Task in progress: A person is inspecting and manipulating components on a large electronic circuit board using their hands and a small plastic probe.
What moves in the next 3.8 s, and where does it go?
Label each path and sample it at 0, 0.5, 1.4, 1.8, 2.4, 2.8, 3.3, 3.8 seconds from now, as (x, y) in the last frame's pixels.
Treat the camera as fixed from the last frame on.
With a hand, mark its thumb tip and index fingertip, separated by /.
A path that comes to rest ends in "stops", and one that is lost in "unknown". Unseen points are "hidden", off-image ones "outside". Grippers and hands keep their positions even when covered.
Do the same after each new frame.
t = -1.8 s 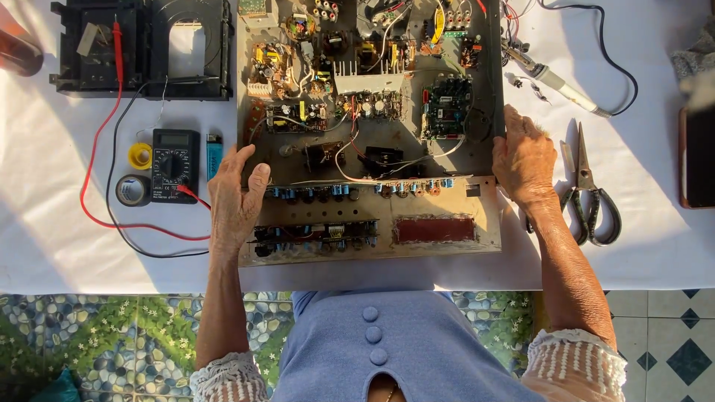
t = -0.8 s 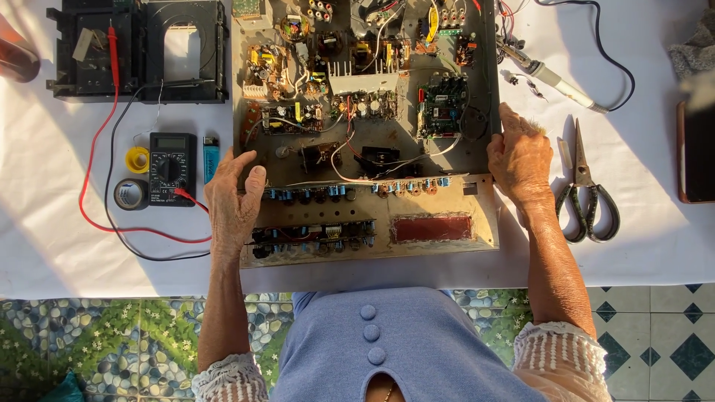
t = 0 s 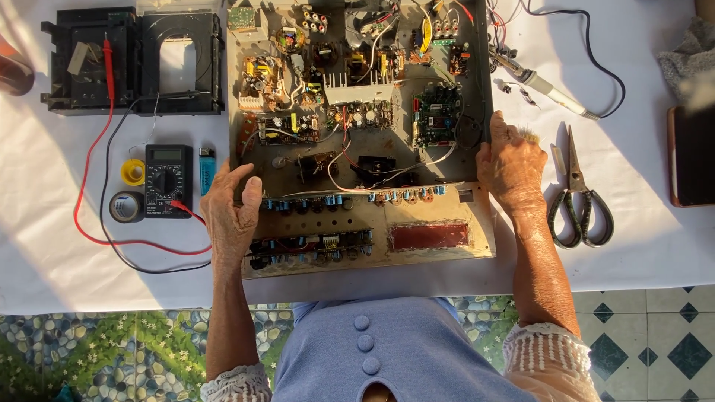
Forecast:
left hand: (257, 179)/(254, 165) (257, 180)/(254, 166) (256, 178)/(256, 165) (264, 169)/(254, 138) (246, 172)/(244, 152) (200, 167)/(205, 151) (144, 175)/(156, 173) (229, 191)/(227, 184)
right hand: (484, 151)/(498, 114) (490, 142)/(495, 114) (488, 133)/(493, 116) (473, 118)/(481, 94) (376, 108)/(356, 62) (376, 97)/(368, 81) (361, 90)/(362, 70) (334, 113)/(337, 98)

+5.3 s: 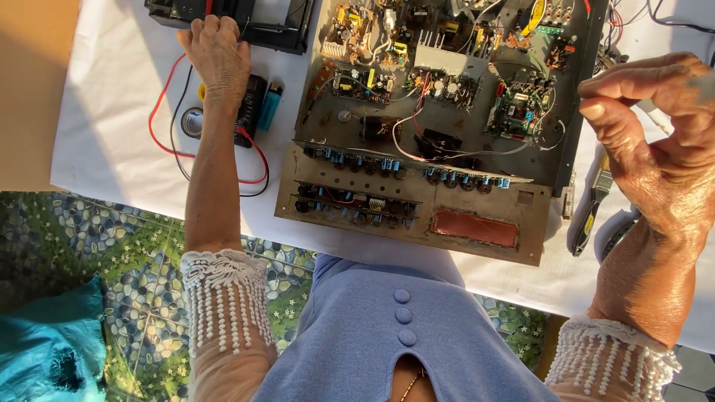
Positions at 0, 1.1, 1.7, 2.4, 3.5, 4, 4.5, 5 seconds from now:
translucent glue stick: (642, 185) (642, 185) (642, 185) (646, 192) (497, 177) (457, 178) (446, 145) (437, 147)
clear-handled screwdriver: (569, 198) (569, 198) (592, 189) (613, 203) stops
left hand: (240, 42)/(235, 38) (215, 59)/(225, 55) (218, 59)/(220, 57) (274, 82)/(277, 85) (472, 174)/(493, 140) (465, 186)/(470, 167) (434, 159)/(429, 149) (422, 157)/(425, 143)
right hand: (589, 94)/(594, 88) (596, 210)/(603, 203) (586, 211)/(600, 200) (656, 204)/(653, 202) (506, 169)/(495, 161) (466, 175)/(461, 171) (463, 164)/(473, 129) (454, 143)/(455, 129)

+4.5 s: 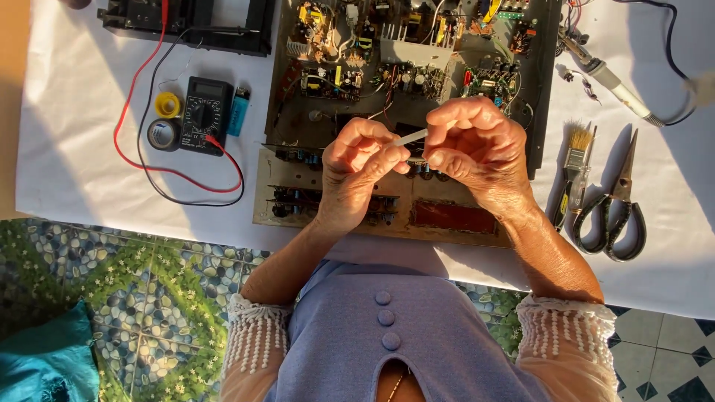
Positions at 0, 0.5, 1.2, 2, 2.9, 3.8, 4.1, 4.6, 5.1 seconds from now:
translucent glue stick: (411, 137) (403, 140) (413, 133) (500, 157) (506, 132) (417, 149) (419, 149) (426, 138) (429, 144)
blue lighter: (238, 113) (238, 113) (238, 113) (249, 103) (235, 89) (365, 166) (370, 168) (390, 167) (397, 162)
left hand: (398, 152)/(393, 143) (386, 151)/(389, 137) (204, 105)/(204, 97) (252, 119)/(239, 110) (245, 97)/(235, 68) (368, 172)/(392, 161) (379, 179)/(394, 176) (401, 177)/(417, 162) (405, 165)/(412, 177)
right hand: (427, 154)/(434, 120) (417, 135)/(418, 121) (432, 117)/(435, 117) (527, 151)/(538, 135) (539, 124)/(544, 106) (436, 149)/(443, 133) (438, 146)/(447, 137) (444, 140)/(447, 127) (445, 136)/(453, 130)

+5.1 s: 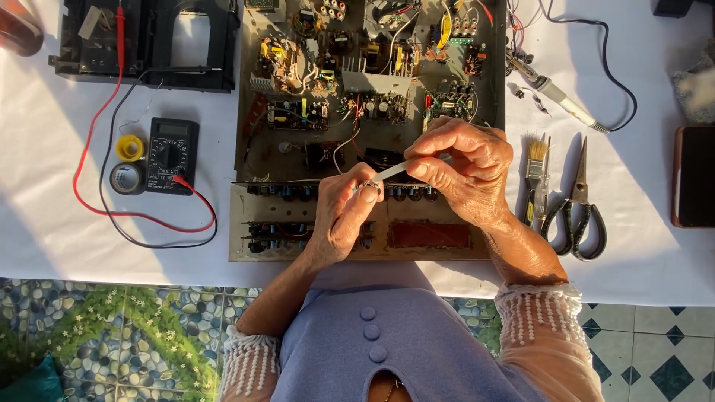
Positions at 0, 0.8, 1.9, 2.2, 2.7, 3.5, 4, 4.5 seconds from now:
translucent glue stick: (392, 171) (383, 169) (377, 167) (378, 170) (379, 164) (421, 97) (438, 75) (415, 78)
blue lighter: (365, 189) (361, 188) (360, 187) (360, 187) (360, 185) (201, 145) (223, 167) (223, 166)
left hand: (372, 192)/(381, 201) (379, 190)/(374, 188) (378, 188)/(376, 192) (384, 189)/(378, 192) (380, 189)/(377, 194) (220, 144)/(195, 129) (224, 144)/(203, 130) (366, 92)/(374, 70)
right hand: (406, 163)/(413, 157) (397, 159)/(403, 158) (391, 163)/(399, 152) (395, 163)/(402, 163) (391, 164)/(395, 154) (447, 96)/(445, 87) (467, 70)/(468, 63) (434, 73)/(426, 73)

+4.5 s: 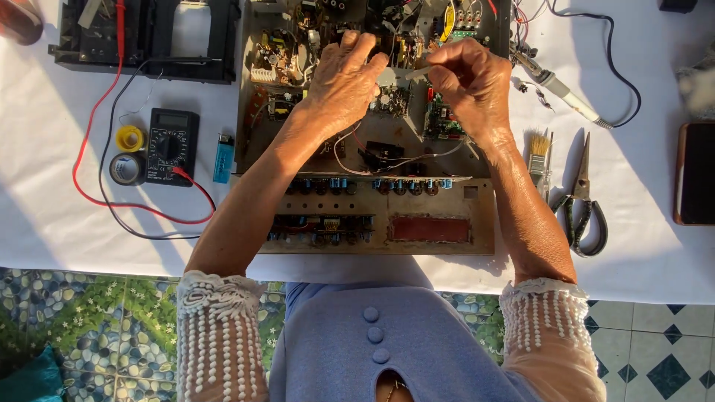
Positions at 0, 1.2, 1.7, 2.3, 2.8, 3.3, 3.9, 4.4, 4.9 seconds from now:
translucent glue stick: (419, 73) hidden hidden hidden hidden hidden hidden (425, 95) (425, 89)
small circuit board with heatsink: (389, 89) (382, 67) (377, 57) (380, 55) (382, 53) (384, 59) (381, 74) (381, 86) (379, 89)
left hand: (369, 86)/(377, 64) (359, 51)/(366, 60) (364, 48)/(371, 56) (367, 47)/(376, 53) (363, 47)/(379, 54) (360, 52)/(375, 56) (360, 63)/(367, 69) (354, 84)/(379, 68) (359, 85)/(375, 70)
right hand: (438, 68)/(430, 67) (399, 98)/(392, 104) (375, 99)/(378, 61) (372, 99)/(367, 75) (375, 101)/(370, 83) (398, 104)/(391, 83) (420, 98)/(423, 93) (432, 98)/(434, 89) (437, 81)/(442, 87)

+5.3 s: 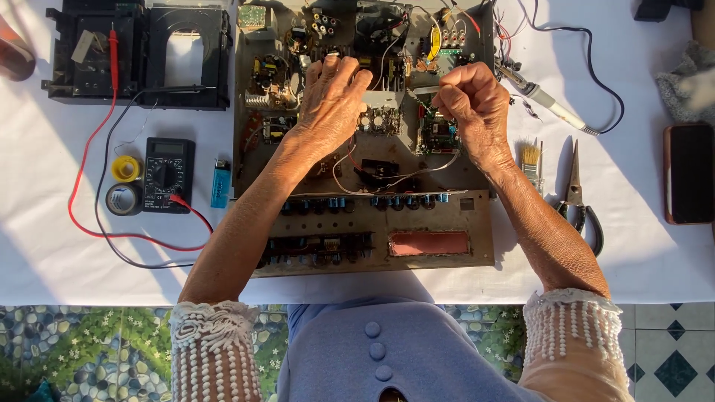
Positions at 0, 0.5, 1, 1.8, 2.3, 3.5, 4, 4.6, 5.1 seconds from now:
translucent glue stick: (427, 90) (422, 77) (426, 82) (435, 89) (437, 89) (430, 60) (416, 65) stops
left hand: (358, 103)/(362, 82) (352, 94)/(359, 97) (353, 104)/(371, 90) (368, 105)/(360, 89) (347, 97)/(361, 98) (345, 97)/(358, 99) (346, 97)/(361, 95) (348, 95)/(363, 80) (351, 95)/(360, 73)
right hand: (446, 87)/(444, 87) (443, 76)/(435, 72) (449, 81)/(441, 78) (456, 86)/(447, 83) (457, 88)/(449, 84) (452, 54)/(440, 53) (435, 61)/(425, 60) (432, 63)/(428, 62) (434, 67)/(431, 69)

